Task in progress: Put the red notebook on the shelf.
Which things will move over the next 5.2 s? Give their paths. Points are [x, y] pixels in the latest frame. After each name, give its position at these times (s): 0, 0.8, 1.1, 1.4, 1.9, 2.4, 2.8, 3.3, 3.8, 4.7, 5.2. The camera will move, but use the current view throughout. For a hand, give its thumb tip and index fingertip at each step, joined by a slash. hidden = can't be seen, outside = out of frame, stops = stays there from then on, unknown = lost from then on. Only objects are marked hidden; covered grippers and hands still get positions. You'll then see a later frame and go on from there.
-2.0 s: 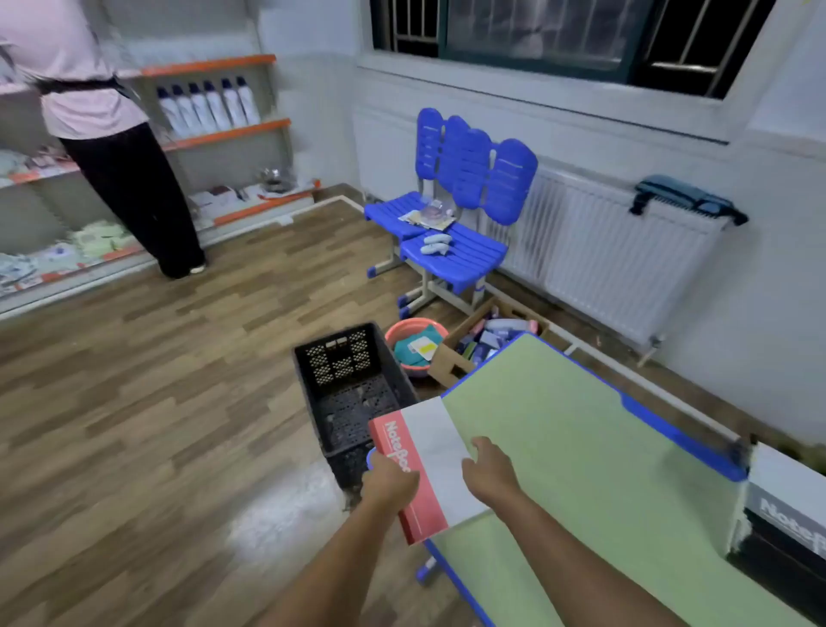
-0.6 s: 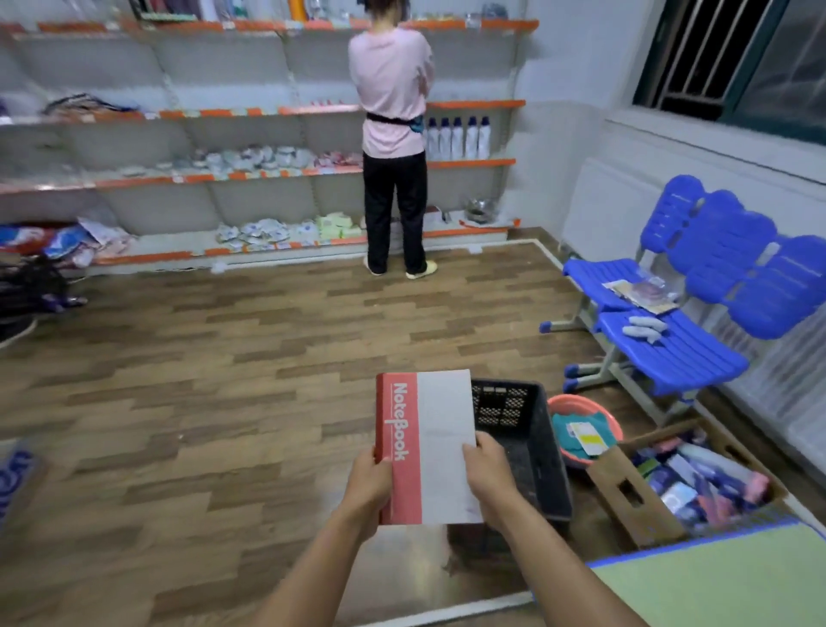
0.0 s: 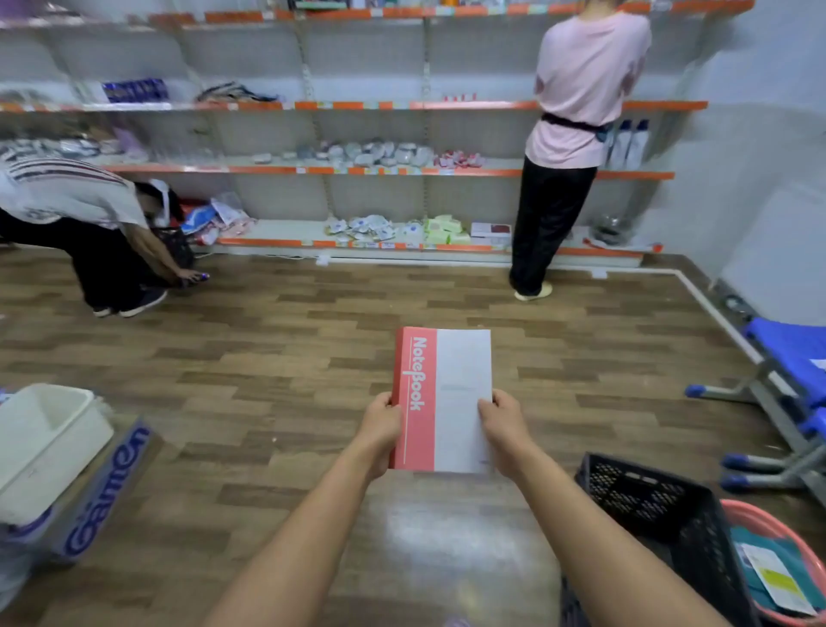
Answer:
red and white notebook stack: [444, 399] [371, 237] [356, 199] [356, 175] [353, 143] [371, 108] [383, 88] [393, 90] [403, 99] [412, 110] [411, 106]
left hand: [416, 406]/[421, 401] [347, 223]/[353, 223] [334, 186]/[337, 183] [336, 166]/[338, 161] [339, 136]/[338, 133] [355, 102]/[358, 100] [365, 86]/[369, 85] [377, 87]/[379, 88] [391, 91]/[393, 94] [400, 99]/[398, 102] [387, 91]/[386, 93]
right hand: [478, 409]/[466, 408] [388, 228]/[382, 227] [370, 188]/[364, 187] [367, 165]/[362, 162] [361, 133]/[357, 132] [376, 102]/[372, 99] [388, 83]/[386, 81] [397, 83]/[396, 82] [409, 90]/[406, 92] [418, 98]/[420, 100] [397, 89]/[399, 89]

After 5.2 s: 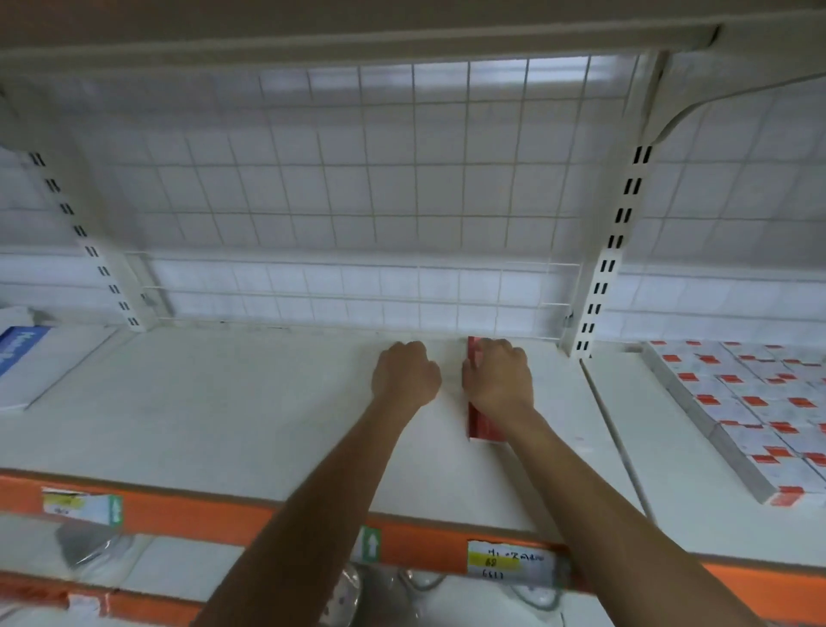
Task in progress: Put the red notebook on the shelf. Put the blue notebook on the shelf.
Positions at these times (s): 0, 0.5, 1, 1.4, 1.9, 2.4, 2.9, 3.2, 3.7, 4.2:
blue and white notebook: [45, 362] [45, 362] [45, 368] [57, 363] [87, 329] [88, 342] [92, 318] [88, 329] [123, 332] [198, 325]
red and white notebook stack: hidden hidden hidden outside outside outside [23, 242] [64, 260] [140, 295] [224, 333]
left hand: [426, 357]/[417, 352] [189, 360]/[180, 347] outside outside outside outside [3, 319]/[14, 303] [16, 334]/[25, 336] [75, 331]/[89, 326] [173, 329]/[167, 329]
right hand: [471, 359]/[477, 345] [196, 368]/[215, 346] [25, 387]/[52, 370] [32, 373]/[84, 354] [61, 342]/[60, 325] [65, 353]/[73, 340] [81, 338]/[95, 322] [79, 348]/[101, 333] [133, 358]/[110, 339] [244, 341]/[227, 346]

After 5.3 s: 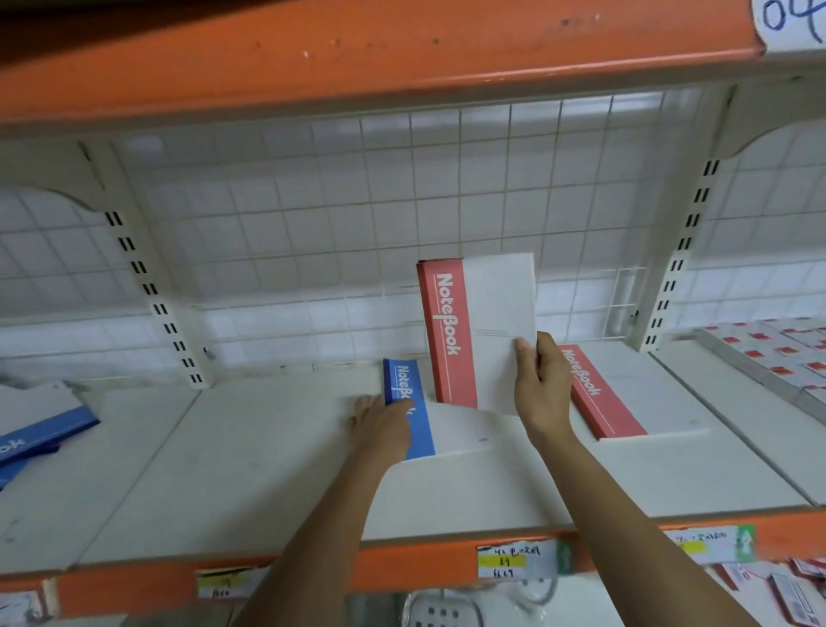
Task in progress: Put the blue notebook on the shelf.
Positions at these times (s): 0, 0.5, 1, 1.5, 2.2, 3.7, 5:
blue and white notebook: [436, 416] [442, 420] [455, 409] stops
red and white notebook stack: [480, 334] [478, 338] [470, 357] [598, 358] [627, 385] stops
left hand: [400, 415]/[408, 394] [410, 395]/[413, 377] [416, 384]/[421, 372] [554, 368]/[562, 380] [579, 393]/[585, 404] [628, 447]/[584, 426] [600, 421]/[557, 406]
right hand: [524, 338]/[516, 353] [522, 342]/[513, 349] [509, 372]/[498, 362] [651, 356]/[640, 349] [662, 385]/[667, 390] [616, 438]/[635, 372] [605, 425]/[613, 375]

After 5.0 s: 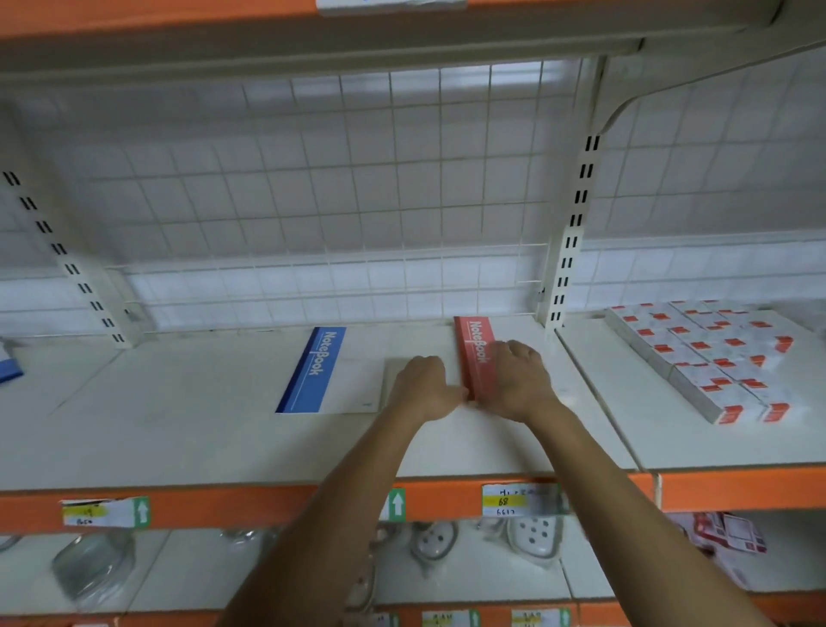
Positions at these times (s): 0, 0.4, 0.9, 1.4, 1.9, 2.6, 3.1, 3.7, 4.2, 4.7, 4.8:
blue and white notebook stack: [8, 363] [8, 363] [8, 363] [8, 363] outside outside outside outside [21, 332] [4, 326] outside
left hand: [470, 388]/[440, 374] [296, 372]/[283, 365] [73, 412]/[50, 394] outside outside outside outside outside outside outside outside
right hand: [472, 392]/[493, 346] [300, 403]/[310, 374] [70, 441]/[99, 394] outside outside outside outside outside outside/[7, 313] outside/[17, 316] outside/[11, 295]

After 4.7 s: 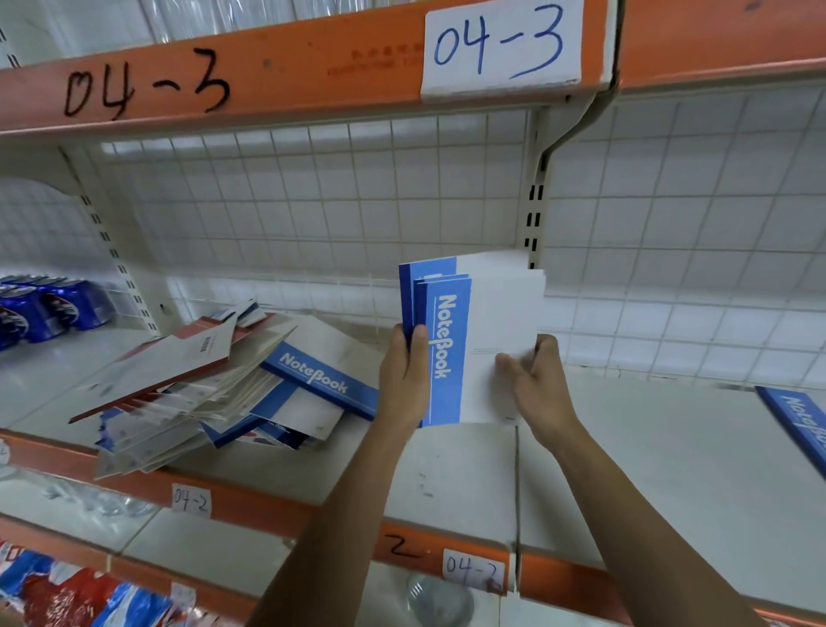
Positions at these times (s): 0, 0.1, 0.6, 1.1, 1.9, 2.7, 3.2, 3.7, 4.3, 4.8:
blue and white notebook stack: [475, 344] [475, 342] [503, 377] [634, 377] outside outside outside outside outside outside
left hand: [423, 323]/[431, 333] [436, 321]/[437, 331] [459, 381]/[464, 388] [566, 378]/[575, 377] [822, 436]/outside outside outside outside [813, 413]/[785, 418] [821, 410]/[785, 416]
right hand: [504, 351]/[518, 339] [512, 352]/[532, 317] [538, 405]/[545, 417] [679, 399]/[686, 384] outside outside outside outside outside outside

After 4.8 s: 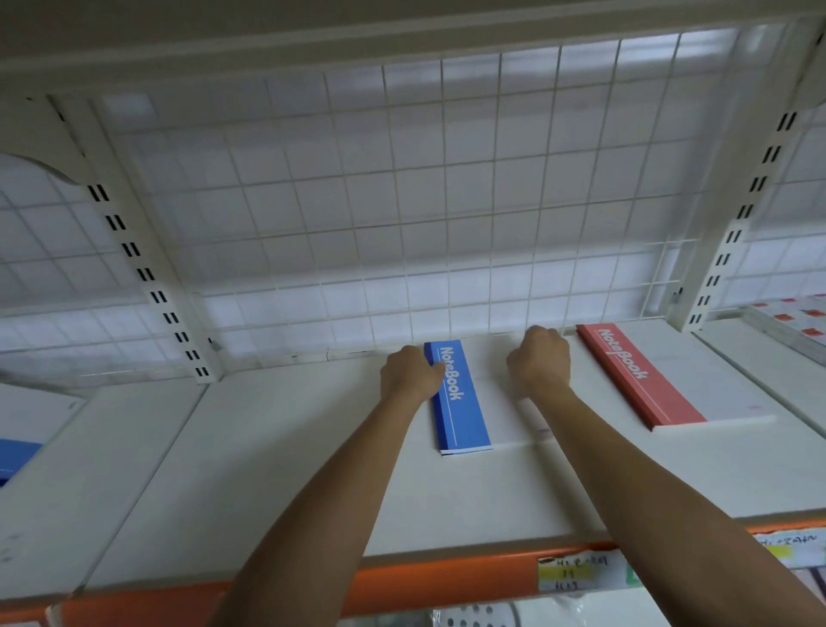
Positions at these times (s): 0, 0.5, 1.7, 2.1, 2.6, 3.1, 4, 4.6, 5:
blue and white notebook stack: [490, 393] [494, 372] stops
blue and white notebook stack: [32, 429] [32, 429] [37, 396] [135, 399] [185, 384] [192, 394] [167, 414] [190, 407] [206, 373]
left hand: [439, 360]/[421, 371] [295, 382]/[278, 377] outside outside outside outside/[9, 437] outside outside outside
right hand: [527, 355]/[525, 352] [308, 388]/[318, 367] outside [34, 408]/[28, 404] [103, 394]/[110, 381] [91, 409]/[93, 390] [78, 418]/[57, 417] [86, 423]/[87, 391] [122, 394]/[102, 364]

